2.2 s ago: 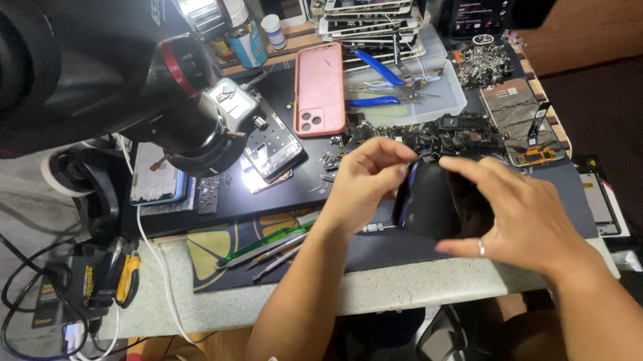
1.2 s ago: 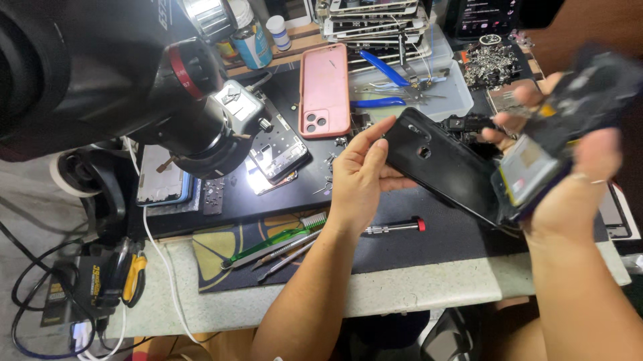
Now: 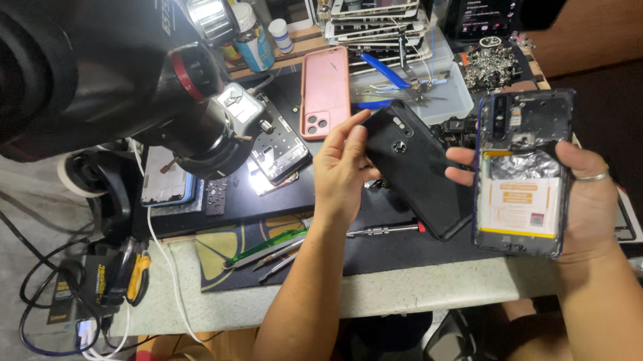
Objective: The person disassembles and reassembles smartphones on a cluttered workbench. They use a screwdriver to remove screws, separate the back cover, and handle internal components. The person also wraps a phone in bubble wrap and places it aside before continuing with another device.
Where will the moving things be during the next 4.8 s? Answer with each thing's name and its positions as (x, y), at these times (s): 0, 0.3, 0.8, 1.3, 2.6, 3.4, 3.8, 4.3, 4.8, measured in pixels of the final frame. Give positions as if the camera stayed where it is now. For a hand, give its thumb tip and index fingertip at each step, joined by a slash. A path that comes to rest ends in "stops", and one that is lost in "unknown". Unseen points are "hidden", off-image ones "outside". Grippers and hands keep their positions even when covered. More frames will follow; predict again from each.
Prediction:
blue-edged smartphone body: (522, 172) (528, 163) (500, 172) (481, 193) (459, 265) (454, 258) (447, 256) (442, 259) (435, 254)
black phone case: (417, 168) (415, 150) (359, 111) (331, 129) stops
red-capped screwdriver: (388, 230) (388, 230) (388, 230) (388, 230) (396, 172) (360, 146) (365, 153) (339, 213) (338, 220)
black motherboard cover: (527, 122) (548, 116) (508, 126) (477, 151) (425, 244) (416, 244) (416, 244) (410, 242) (404, 237)
white and yellow phone battery: (518, 206) (505, 194) (492, 206) (483, 222) (481, 285) (469, 264) (458, 264) (457, 270) (450, 263)
left hand: (361, 130)/(367, 111) (403, 168)/(344, 107) (342, 130)/(328, 104) (318, 130)/(306, 98) (398, 173)/(388, 167) (372, 147)/(332, 110) (370, 148)/(320, 113) (350, 210)/(310, 188) (350, 220)/(319, 206)
right hand: (567, 140)/(488, 119) (561, 136)/(488, 118) (526, 142)/(467, 132) (499, 165)/(458, 166) (436, 242)/(432, 216) (506, 223)/(509, 208) (464, 303)/(439, 234) (460, 307)/(435, 240) (457, 303)/(422, 244)

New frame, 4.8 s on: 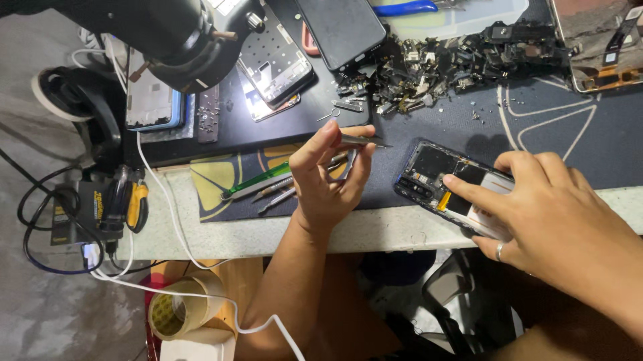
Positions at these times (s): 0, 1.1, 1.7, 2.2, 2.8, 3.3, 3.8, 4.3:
blue-edged smartphone body: (467, 194) (470, 193) (470, 195) (468, 194) (448, 208) (444, 208) (516, 110) (608, 37)
red-capped screwdriver: (354, 139) (371, 162) (385, 165) (403, 174) (372, 157) (367, 151) (356, 144) (357, 147)
black motherboard cover: (432, 172) (436, 174) (436, 175) (436, 174) (430, 172) (421, 170) (576, 71) outside
white and yellow phone battery: (484, 204) (487, 206) (486, 207) (484, 207) (457, 231) (450, 235) (479, 146) (559, 48)
left hand: (370, 148)/(333, 126) (388, 166)/(361, 138) (399, 172)/(382, 147) (405, 180)/(399, 156) (388, 160)/(360, 139) (379, 153)/(347, 133) (372, 149)/(333, 127) (370, 151)/(333, 130)
right hand: (484, 247)/(453, 181) (487, 247)/(453, 178) (486, 247)/(450, 177) (482, 248)/(449, 178) (445, 233)/(457, 176) (412, 220)/(450, 118) (566, 81)/(566, 63) outside

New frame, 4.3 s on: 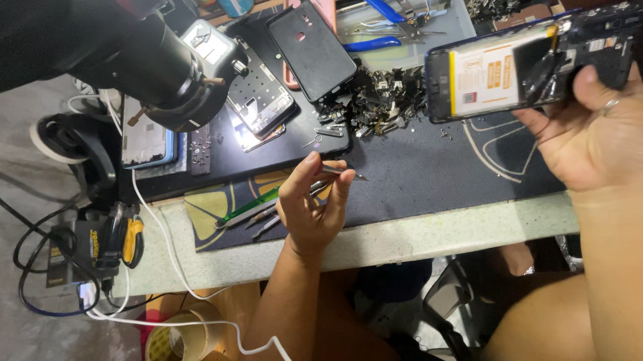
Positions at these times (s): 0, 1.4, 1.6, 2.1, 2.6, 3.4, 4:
blue-edged smartphone body: (530, 65) (428, 196) stops
red-capped screwdriver: (335, 170) (340, 177) (340, 177) (340, 172) (341, 172) (345, 176) (347, 176)
black motherboard cover: (593, 52) (464, 186) (460, 185) (440, 185) (467, 189) (516, 164) (515, 163)
white and yellow phone battery: (494, 76) (404, 201) (401, 201) (402, 201) (407, 199) stops
left hand: (348, 173)/(313, 158) (348, 175)/(313, 145) (350, 176)/(318, 145) (355, 176)/(325, 146) stops
right hand: (593, 64)/(579, 32) (447, 212)/(492, 158) (451, 211)/(482, 160) (422, 204)/(447, 182) (458, 184)/(468, 187) (541, 145)/(534, 145) (539, 143)/(532, 144)

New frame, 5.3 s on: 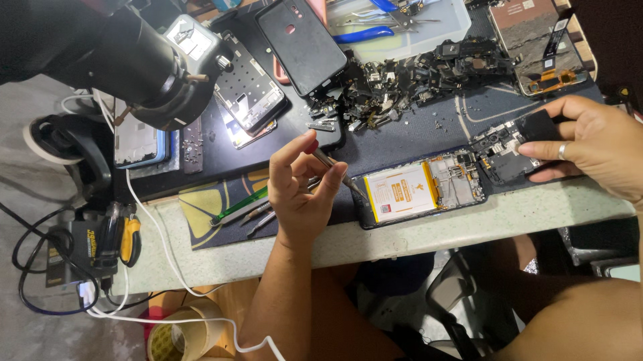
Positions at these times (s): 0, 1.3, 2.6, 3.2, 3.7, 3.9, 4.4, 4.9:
blue-edged smartphone body: (419, 188) (419, 188) (433, 197) (436, 186) (433, 186) (443, 174) (444, 143) (443, 142)
red-capped screwdriver: (337, 170) (326, 168) (323, 169) (295, 172) (295, 169) (295, 170) (324, 151) (396, 208)
black motherboard cover: (514, 149) (303, 53) stops
white and yellow phone battery: (401, 192) (401, 192) (405, 199) (411, 197) (411, 197) (411, 197) (411, 197) (422, 196)
left hand: (343, 164)/(311, 134) (333, 163)/(297, 131) (322, 162)/(284, 132) (279, 158)/(253, 124) (279, 156)/(254, 124) (281, 154)/(255, 120) (332, 162)/(322, 124) (410, 234)/(399, 194)
right hand: (527, 144)/(530, 128) (413, 30)/(417, 2) (482, 203)/(473, 177) (502, 212)/(474, 195) (497, 209)/(473, 190) (492, 178)/(482, 158) (481, 137)/(480, 113) (482, 137)/(480, 114)

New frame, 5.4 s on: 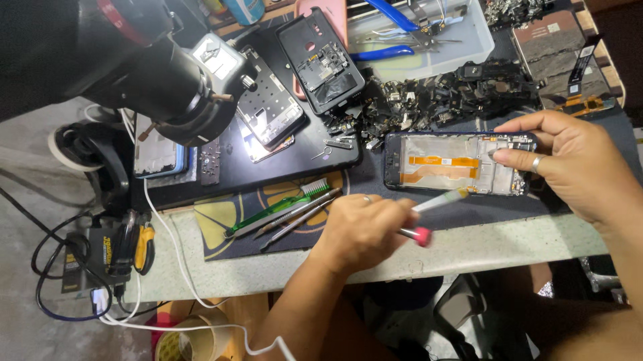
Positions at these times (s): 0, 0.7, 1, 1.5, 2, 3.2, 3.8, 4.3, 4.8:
blue-edged smartphone body: (459, 162) (454, 165) (456, 162) (456, 165) (442, 187) (447, 175) (445, 176) (457, 173) (490, 165)
red-capped screwdriver: (402, 231) (283, 88) (295, 65) (362, 103) (401, 102) (374, 93) (406, 102) (400, 99) (441, 141)
white and yellow phone battery: (437, 202) (313, 66) (321, 60) (330, 63) stops
left hand: (406, 224)/(409, 206) (301, 82)/(309, 64) (310, 68)/(297, 37) (370, 96)/(367, 93) (408, 115)/(417, 94) (393, 105)/(352, 60) (429, 140)/(379, 43) (416, 133)/(373, 45) (449, 164)/(428, 167)
right hand: (499, 156)/(497, 133) (493, 158)/(491, 136) (493, 156)/(493, 134) (498, 156)/(495, 135) (480, 177)/(473, 154) (468, 177)/(464, 143) (460, 172)/(466, 141) (476, 165)/(474, 135) (521, 132)/(530, 82)

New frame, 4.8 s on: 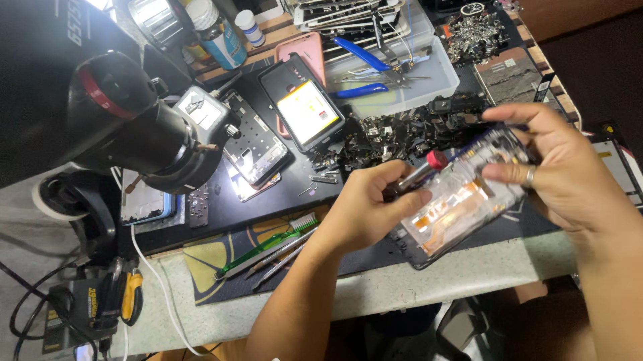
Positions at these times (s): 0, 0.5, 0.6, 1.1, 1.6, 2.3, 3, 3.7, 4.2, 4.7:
blue-edged smartphone body: (460, 197) (432, 136) (433, 139) (450, 140) (411, 117) (389, 108) (396, 106) (400, 113) (409, 121) (411, 117)
red-capped screwdriver: (414, 176) (382, 151) (385, 152) (397, 157) (364, 144) (346, 146) (361, 155) (370, 150) stops
left hand: (424, 198)/(405, 201) (414, 170)/(399, 162) (419, 170)/(403, 160) (427, 174)/(415, 164) (388, 150)/(388, 148) (371, 152)/(368, 145) (389, 160)/(379, 155) (400, 162)/(385, 126) (410, 168)/(390, 117) (414, 168)/(393, 119)
right hand: (484, 165)/(486, 120) (469, 143)/(488, 117) (462, 148)/(476, 119) (457, 146)/(463, 134) (476, 157)/(484, 149) (440, 174)/(441, 159) (398, 211)/(422, 155) (423, 204)/(421, 173) (446, 184)/(430, 165) (441, 189)/(426, 165)

